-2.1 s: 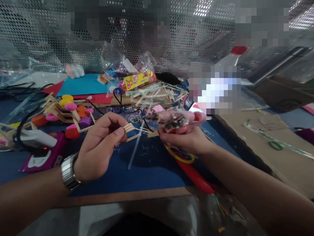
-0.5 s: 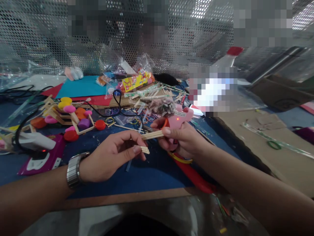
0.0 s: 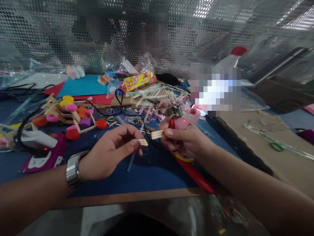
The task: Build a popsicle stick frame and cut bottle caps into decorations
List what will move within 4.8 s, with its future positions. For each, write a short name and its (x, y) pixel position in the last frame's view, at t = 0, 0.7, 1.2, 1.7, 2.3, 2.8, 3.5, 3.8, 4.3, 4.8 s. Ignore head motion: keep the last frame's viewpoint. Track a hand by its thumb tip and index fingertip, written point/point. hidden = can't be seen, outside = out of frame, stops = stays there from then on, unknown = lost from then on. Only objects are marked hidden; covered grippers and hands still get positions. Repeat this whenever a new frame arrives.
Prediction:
pink hot glue gun: (178, 114) (176, 122) (173, 123) (173, 123) (173, 123) stops
wooden stick panel: (142, 142) (146, 148) (146, 150) (148, 151) stops
wooden stick panel: (158, 134) (158, 146) (158, 147) (159, 148) stops
left hand: (144, 141)/(142, 143) (151, 146)/(143, 150) (148, 148)/(144, 152) (148, 150)/(145, 152) stops
right hand: (163, 132)/(163, 132) (163, 142)/(163, 142) (161, 143)/(161, 141) (160, 144)/(160, 142) (158, 145)/(158, 142) stops

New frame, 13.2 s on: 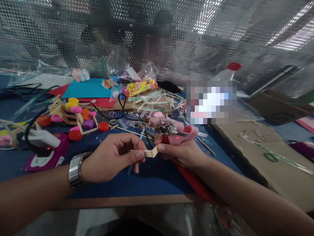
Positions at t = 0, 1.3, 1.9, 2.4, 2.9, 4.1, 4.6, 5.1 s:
pink hot glue gun: (172, 129) (173, 130) (172, 131) (173, 131) (173, 132) (180, 133) (183, 126) (177, 118)
wooden stick panel: (146, 153) (147, 153) (146, 153) (146, 153) (146, 154) (140, 139) (139, 136) (144, 147)
left hand: (152, 157)/(144, 154) (150, 155)/(144, 155) (150, 157)/(145, 154) (151, 156)/(145, 155) (152, 156)/(145, 155) (149, 159)/(140, 124) (145, 152)/(143, 121) (142, 158)/(152, 132)
right hand: (155, 147)/(155, 145) (155, 147)/(155, 145) (156, 147)/(156, 145) (155, 148)/(156, 145) (155, 148)/(155, 145) (156, 151)/(166, 153) (162, 144)/(167, 137) (164, 133)/(163, 116)

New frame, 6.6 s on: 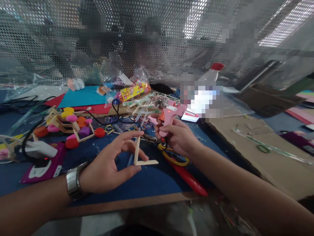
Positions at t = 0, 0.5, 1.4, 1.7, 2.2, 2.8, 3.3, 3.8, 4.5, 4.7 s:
pink hot glue gun: (170, 115) (182, 104) (160, 115) (153, 118) (150, 124) (151, 127) stops
wooden stick panel: (137, 150) (128, 135) (135, 172) (134, 169) hidden hidden hidden hidden hidden hidden
wooden stick panel: (147, 163) (140, 146) (143, 162) (142, 158) hidden hidden hidden hidden hidden hidden
clear plastic bag of bottle caps: (113, 81) (113, 81) (113, 81) (113, 81) (113, 81) (113, 81) (113, 92) stops
left hand: (140, 166)/(144, 134) (133, 149)/(130, 121) (137, 171)/(157, 161) (135, 168)/(153, 160) (127, 152)/(139, 143) (124, 155)/(133, 147) (126, 159)/(131, 147) (127, 160)/(130, 151) stops
right hand: (159, 130)/(155, 118) (167, 116)/(168, 109) (157, 113)/(157, 114) (149, 117)/(149, 118) (151, 118)/(153, 128) (148, 98)/(146, 103) (115, 94)/(114, 91) unknown

